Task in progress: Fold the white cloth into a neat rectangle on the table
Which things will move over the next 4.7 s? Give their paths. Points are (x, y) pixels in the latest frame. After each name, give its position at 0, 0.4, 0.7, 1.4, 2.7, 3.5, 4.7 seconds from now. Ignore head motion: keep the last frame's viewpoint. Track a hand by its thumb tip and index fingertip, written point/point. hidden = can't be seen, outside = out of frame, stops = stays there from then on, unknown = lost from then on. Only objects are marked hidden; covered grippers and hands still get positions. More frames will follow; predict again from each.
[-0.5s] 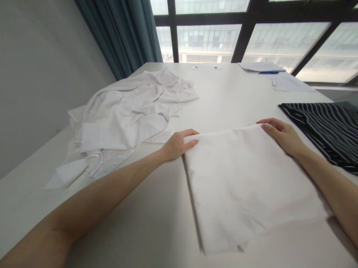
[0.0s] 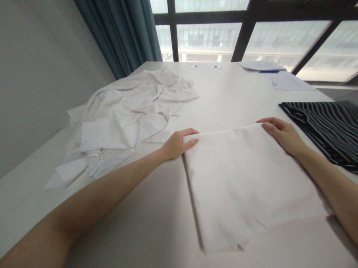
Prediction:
left hand: (199, 140)/(200, 137) (199, 139)/(200, 137) (199, 140)/(200, 137) (199, 140)/(200, 137) (201, 139)/(200, 136) (199, 133)/(200, 132) (192, 139)/(201, 129)
right hand: (262, 125)/(258, 125) (262, 125)/(258, 125) (261, 125)/(258, 125) (261, 124)/(258, 125) (262, 125)/(259, 124) (266, 124)/(264, 117) (268, 123)/(264, 117)

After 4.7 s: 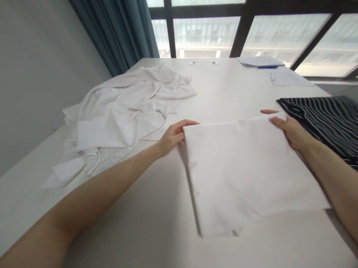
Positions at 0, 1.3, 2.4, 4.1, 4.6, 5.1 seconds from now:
folded white cloth: (249, 171) (245, 173) (254, 169) (254, 162) (251, 163) (253, 156)
left hand: (190, 136)/(199, 126) (193, 129)/(198, 126) (198, 141)/(195, 123) (205, 154)/(211, 154) (202, 149)/(205, 155) (203, 152)/(205, 152)
right hand: (266, 119)/(262, 113) (244, 134)/(238, 123) (256, 141)/(263, 135) (258, 120)/(262, 125) (257, 125)/(259, 126) unknown

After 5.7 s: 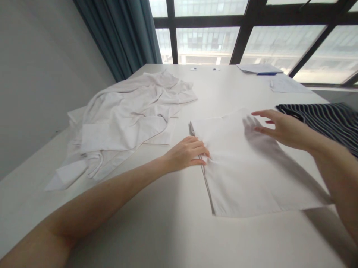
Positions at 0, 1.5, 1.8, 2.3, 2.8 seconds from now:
folded white cloth: (255, 164) (249, 165) (248, 167) (250, 167) (251, 166)
left hand: (208, 164)/(208, 156) (196, 142)/(204, 137) (196, 142)/(204, 136) (202, 152)/(205, 138) unknown
right hand: (251, 130)/(248, 118) (224, 166)/(207, 151) (225, 179)/(201, 168) (240, 141)/(230, 131) (252, 124)/(248, 122)

